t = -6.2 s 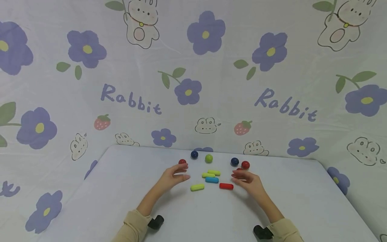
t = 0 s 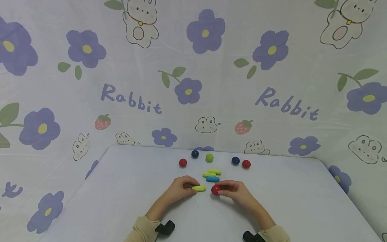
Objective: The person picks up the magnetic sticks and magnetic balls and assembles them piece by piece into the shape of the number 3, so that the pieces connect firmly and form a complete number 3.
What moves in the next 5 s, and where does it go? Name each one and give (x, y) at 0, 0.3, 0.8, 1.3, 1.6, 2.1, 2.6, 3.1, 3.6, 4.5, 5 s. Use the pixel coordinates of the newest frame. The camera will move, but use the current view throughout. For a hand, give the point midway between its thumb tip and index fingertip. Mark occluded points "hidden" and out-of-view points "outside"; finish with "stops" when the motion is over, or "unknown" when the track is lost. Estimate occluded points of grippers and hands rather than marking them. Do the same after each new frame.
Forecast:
yellow magnetic stick: (199, 189) (200, 189) (200, 190) (201, 190) (201, 191) (202, 191) (202, 193) (202, 192) (203, 189) (205, 184) (206, 187)
left hand: (201, 182) (202, 183) (203, 183) (203, 183) (203, 184) (204, 184) (205, 185) (205, 184) (204, 181) (195, 170) (188, 162)

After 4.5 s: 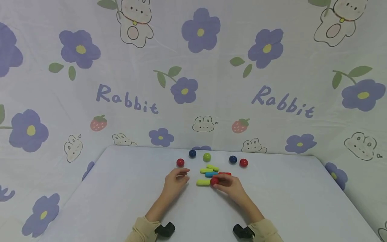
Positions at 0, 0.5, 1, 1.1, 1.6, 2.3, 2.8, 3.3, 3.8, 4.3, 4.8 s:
red magnetic ball: (180, 163) (180, 163) (180, 163) (180, 163) (180, 161) (180, 162) (180, 166) (182, 172) (187, 178) (189, 182) (190, 183)
left hand: (193, 169) (186, 162) (182, 156) (182, 156) (184, 156) (185, 157) (185, 160) (188, 166) (192, 171) (195, 176) (195, 177)

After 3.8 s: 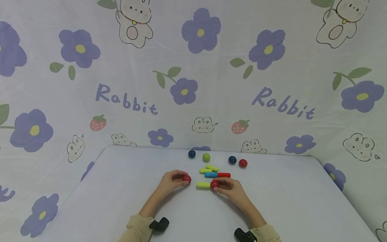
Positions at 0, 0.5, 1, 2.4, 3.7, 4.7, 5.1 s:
red magnetic ball: (187, 179) (189, 184) (190, 185) (192, 184) stops
left hand: (192, 173) (195, 177) (195, 178) (207, 177) (210, 180) stops

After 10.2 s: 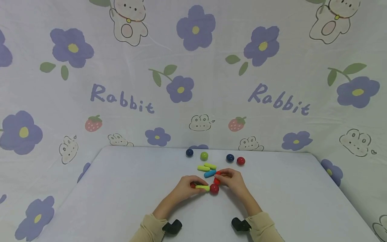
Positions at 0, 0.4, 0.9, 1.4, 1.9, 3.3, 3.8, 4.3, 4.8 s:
yellow magnetic stick: (203, 168) (203, 168) (203, 168) (200, 167) (194, 168) stops
yellow magnetic stick: (210, 166) (210, 166) (210, 166) (206, 165) (201, 166) stops
dark blue magnetic ball: (230, 158) (230, 158) (230, 158) (230, 158) (230, 158) (229, 158) (225, 162) (224, 165) (220, 168)
right hand: (219, 169) (218, 166) (214, 164) (209, 164) (206, 161) (227, 154) (226, 157) (226, 159) (221, 163)

